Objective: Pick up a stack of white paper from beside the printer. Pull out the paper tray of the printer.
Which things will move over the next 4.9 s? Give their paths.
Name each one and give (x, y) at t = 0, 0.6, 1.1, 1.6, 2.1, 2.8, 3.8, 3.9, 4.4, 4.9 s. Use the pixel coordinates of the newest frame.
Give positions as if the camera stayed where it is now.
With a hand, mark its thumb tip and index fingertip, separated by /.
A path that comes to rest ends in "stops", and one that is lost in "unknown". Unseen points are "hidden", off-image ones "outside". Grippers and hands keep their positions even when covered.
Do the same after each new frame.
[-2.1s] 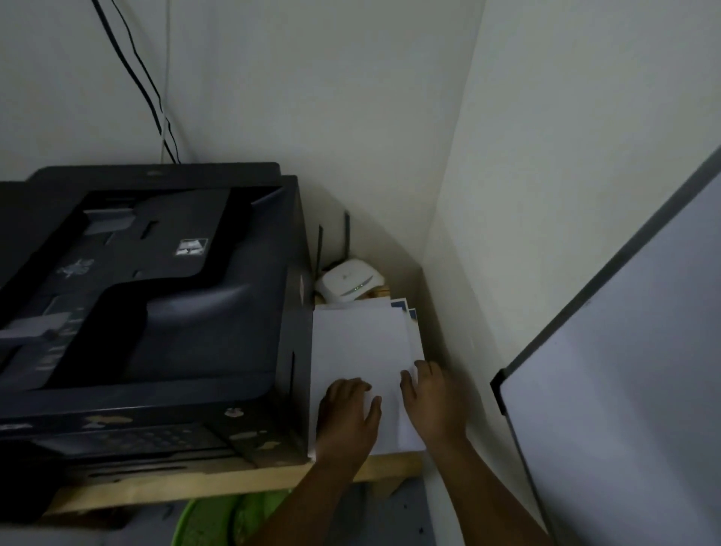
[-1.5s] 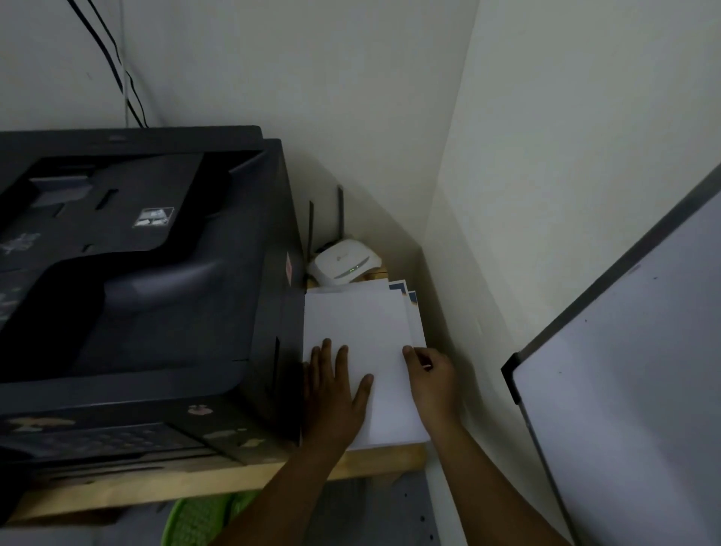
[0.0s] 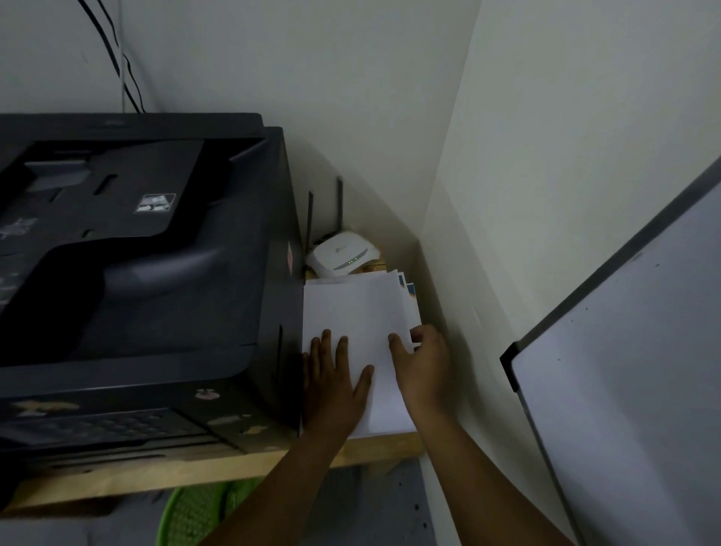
stack of white paper: (358, 353) (360, 350) (359, 342) (414, 250) outside hidden outside outside outside outside
left hand: (371, 367)/(342, 336) (370, 367)/(342, 336) (371, 350)/(342, 324) (375, 235)/(318, 220) outside/(116, 52) outside outside outside outside outside
right hand: (393, 332)/(409, 335) (401, 327)/(401, 322) (404, 314)/(404, 307) (483, 222)/(473, 221) outside outside outside outside outside outside

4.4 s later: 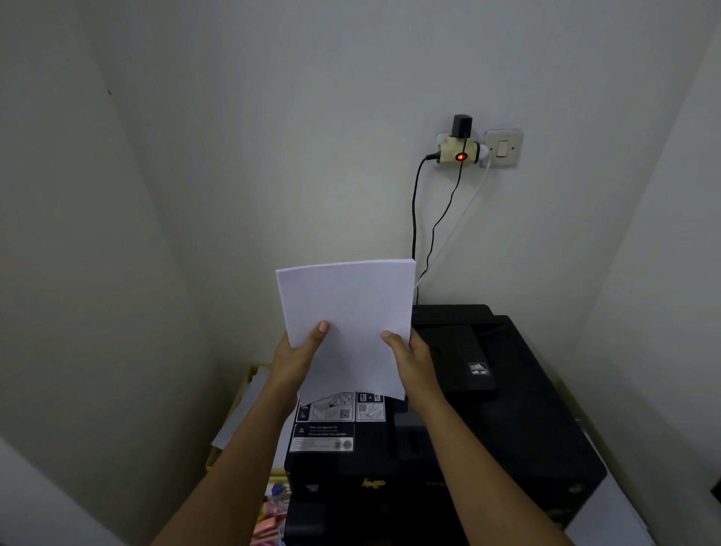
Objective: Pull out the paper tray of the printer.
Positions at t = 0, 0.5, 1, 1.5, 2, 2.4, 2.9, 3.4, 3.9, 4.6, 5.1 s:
stack of white paper: (348, 329) (359, 333) (419, 377) (481, 483) outside outside outside outside outside stops
left hand: (324, 321)/(314, 319) (338, 320)/(326, 322) (395, 348)/(381, 351) (456, 465)/(438, 449) outside outside outside outside outside stops
right hand: (385, 333)/(384, 322) (396, 329)/(391, 322) (462, 359)/(453, 351) (538, 469)/(520, 451) (508, 531)/(494, 533) outside outside outside/(454, 544) (456, 543)/(451, 542) outside outside

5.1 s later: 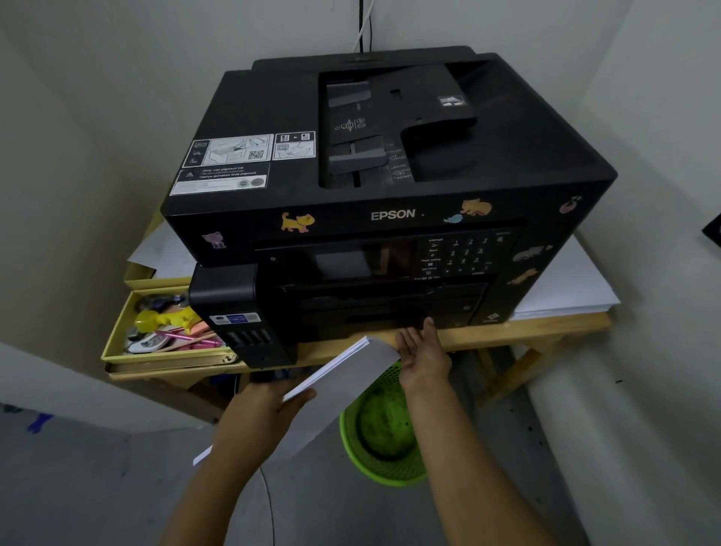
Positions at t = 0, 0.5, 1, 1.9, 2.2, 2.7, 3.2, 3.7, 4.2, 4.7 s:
stack of white paper: (320, 396) (316, 396) (307, 389) (305, 391) (304, 388) (309, 406) (299, 418) (294, 422) (307, 422) (313, 432)
black printer paper tray: (386, 316) (387, 317) (386, 317) (385, 319) (386, 321) (405, 340) (407, 358) (404, 358) (407, 365) (416, 376)
left hand: (312, 387)/(310, 373) (307, 388)/(302, 377) (296, 381)/(286, 374) (297, 382)/(287, 371) (293, 377)/(282, 366) (299, 387)/(290, 369) (278, 402)/(254, 404) (272, 406)/(252, 400) (280, 407)/(259, 410) (292, 411)/(275, 415)
right hand: (426, 321)/(417, 327) (404, 329)/(416, 329) (402, 327)/(400, 327) (401, 330)/(408, 328) (403, 331)/(412, 328) (413, 367)/(412, 363) (426, 379)/(413, 394) (425, 378)/(436, 357) (436, 384)/(436, 379) (438, 405)/(441, 404)

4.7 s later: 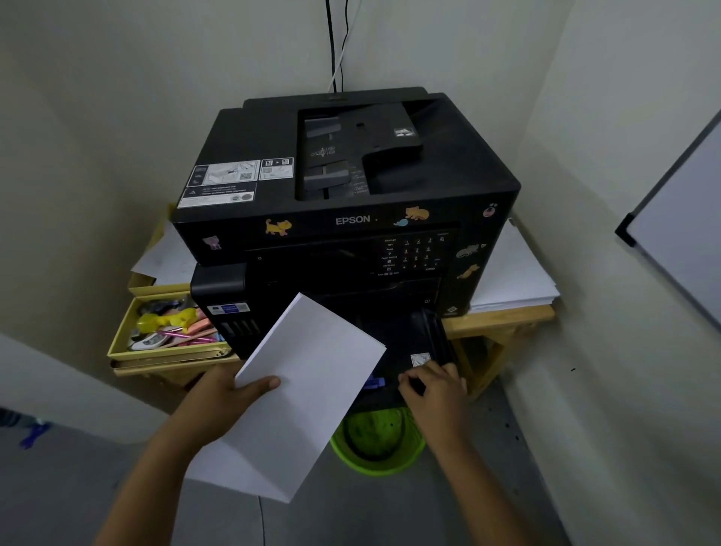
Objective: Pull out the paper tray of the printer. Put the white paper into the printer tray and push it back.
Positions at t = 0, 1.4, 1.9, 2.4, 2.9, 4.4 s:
stack of white paper: (293, 397) (310, 395) (324, 404) (327, 410) (332, 414) (364, 409)
black printer paper tray: (383, 358) (393, 326) stops
left hand: (274, 378)/(261, 386) (291, 379)/(293, 370) (306, 376)/(296, 383) (308, 384)/(297, 389) (307, 389)/(297, 392) (280, 384)/(290, 403)
right hand: (402, 382)/(404, 381) (363, 369)/(361, 359) (365, 374)/(381, 349) (366, 380)/(382, 358) (366, 376)/(374, 362) (396, 371)/(396, 353)

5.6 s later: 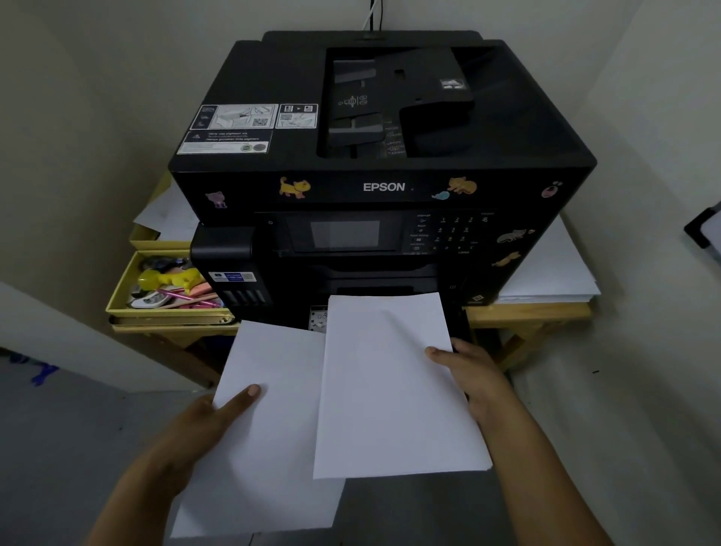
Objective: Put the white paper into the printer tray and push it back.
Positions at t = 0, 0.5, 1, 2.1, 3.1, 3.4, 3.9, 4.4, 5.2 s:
stack of white paper: (394, 383) (383, 379) (380, 381) (387, 379) (384, 357) (382, 350) (382, 350) (379, 364) (377, 349)
thin batch of white paper: (270, 428) (299, 442) (320, 474) (332, 471) (335, 442) (338, 430) (342, 427) (334, 447) (333, 425)
left hand: (258, 389)/(261, 404) (314, 377)/(301, 389) (320, 398)/(317, 401) (331, 431)/(322, 424) (329, 400)/(320, 397) (332, 388)/(318, 388) (332, 389)/(318, 390) (326, 413)/(312, 411) (323, 386)/(308, 389)
right hand: (427, 350)/(425, 341) (416, 349)/(415, 342) (415, 365)/(415, 356) (436, 389)/(434, 378) (432, 372)/(431, 361) (427, 364)/(426, 352) (426, 364)/(423, 354) (426, 378)/(421, 376) (425, 365)/(421, 363)

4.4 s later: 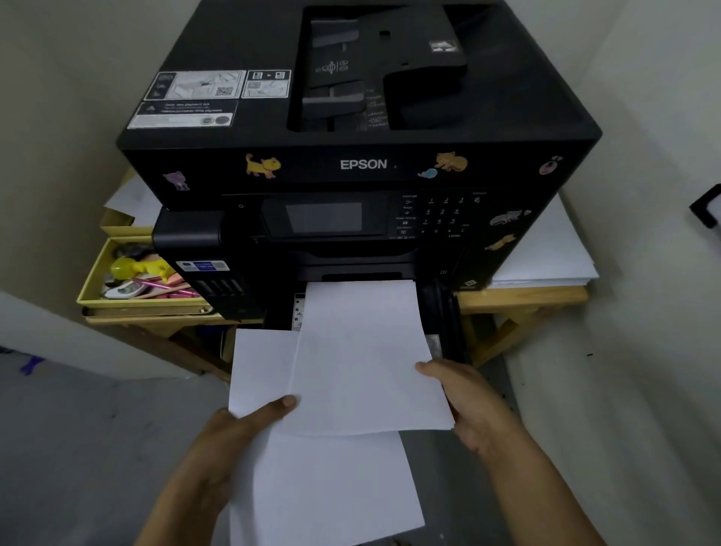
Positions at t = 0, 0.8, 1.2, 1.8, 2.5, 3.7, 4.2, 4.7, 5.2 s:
stack of white paper: (364, 356) (362, 340) (366, 336) (366, 335) (364, 332) (361, 321) (361, 309) stops
thin batch of white paper: (315, 445) (315, 421) (319, 413) (316, 419) (290, 428) (280, 434) (287, 427) (301, 408) (338, 411)
left hand: (306, 411)/(293, 406) (302, 383)/(289, 383) (307, 377)/(293, 378) (299, 382)/(285, 391) (278, 391)/(259, 398) (263, 402)/(252, 397) (273, 395)/(261, 391) (290, 373)/(275, 374) (320, 373)/(311, 372)
right hand: (414, 369)/(409, 366) (413, 355)/(409, 353) (417, 345)/(412, 339) (417, 347)/(415, 341) (414, 348)/(412, 341) (407, 328)/(408, 327) (406, 299)/(415, 295) (411, 324)/(410, 323) (416, 330)/(417, 323)

